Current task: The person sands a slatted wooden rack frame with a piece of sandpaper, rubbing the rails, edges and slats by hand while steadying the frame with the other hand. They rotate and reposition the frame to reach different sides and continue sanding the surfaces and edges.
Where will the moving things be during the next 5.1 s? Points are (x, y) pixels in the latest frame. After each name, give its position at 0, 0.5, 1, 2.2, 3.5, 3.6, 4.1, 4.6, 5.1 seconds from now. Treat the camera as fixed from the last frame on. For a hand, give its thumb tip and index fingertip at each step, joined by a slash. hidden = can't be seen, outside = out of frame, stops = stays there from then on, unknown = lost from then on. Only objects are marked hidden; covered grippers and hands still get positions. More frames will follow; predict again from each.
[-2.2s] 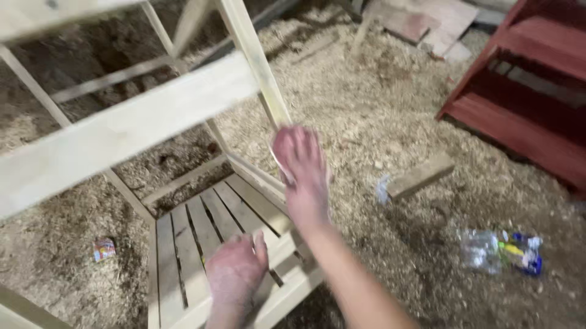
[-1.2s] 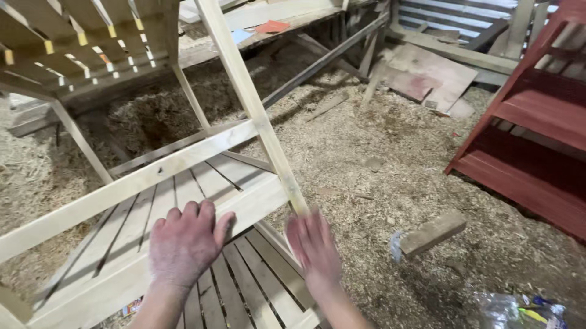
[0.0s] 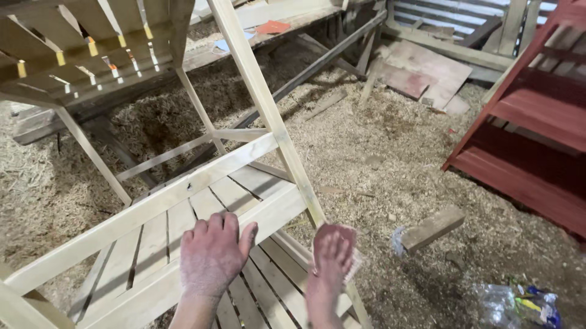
unpainted slatted wooden rack: (179, 183) (179, 180) (183, 177) (147, 157) (146, 145) (153, 147) (181, 154) (111, 233) outside
reddish sandpaper sheet: (336, 249) (341, 247) (342, 250) (235, 167) (215, 187) (203, 195) (132, 204) (74, 140) outside
left hand: (254, 225)/(227, 222) (255, 225)/(229, 221) (253, 227)/(227, 224) (255, 251)/(245, 232) (33, 259)/(36, 267) (48, 254)/(60, 263) (120, 271)/(119, 278) outside outside
right hand: (326, 257)/(341, 223) (316, 245)/(333, 220) (322, 258)/(337, 231) (221, 196)/(208, 157) (209, 212)/(180, 189) (199, 225)/(171, 203) (157, 176)/(155, 196) (52, 192)/outside outside/(179, 327)

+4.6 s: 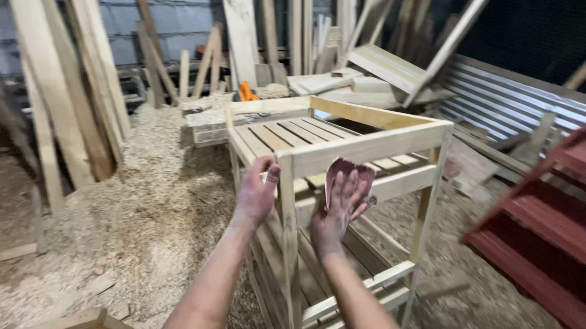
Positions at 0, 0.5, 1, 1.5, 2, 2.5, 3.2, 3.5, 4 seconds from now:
unpainted slatted wooden rack: (325, 215) (350, 246) (366, 281) (351, 275) (330, 265) (333, 262) (326, 306) outside outside
reddish sandpaper sheet: (349, 186) (380, 260) outside outside outside outside outside outside outside
left hand: (268, 172)/(271, 168) (295, 246)/(315, 249) (332, 328)/(334, 321) outside (303, 261)/(306, 252) (306, 223)/(311, 226) (312, 285)/(315, 286) outside (273, 280)/(253, 258)
right hand: (328, 197)/(337, 171) (355, 268)/(371, 244) outside/(396, 307) outside outside outside outside outside outside

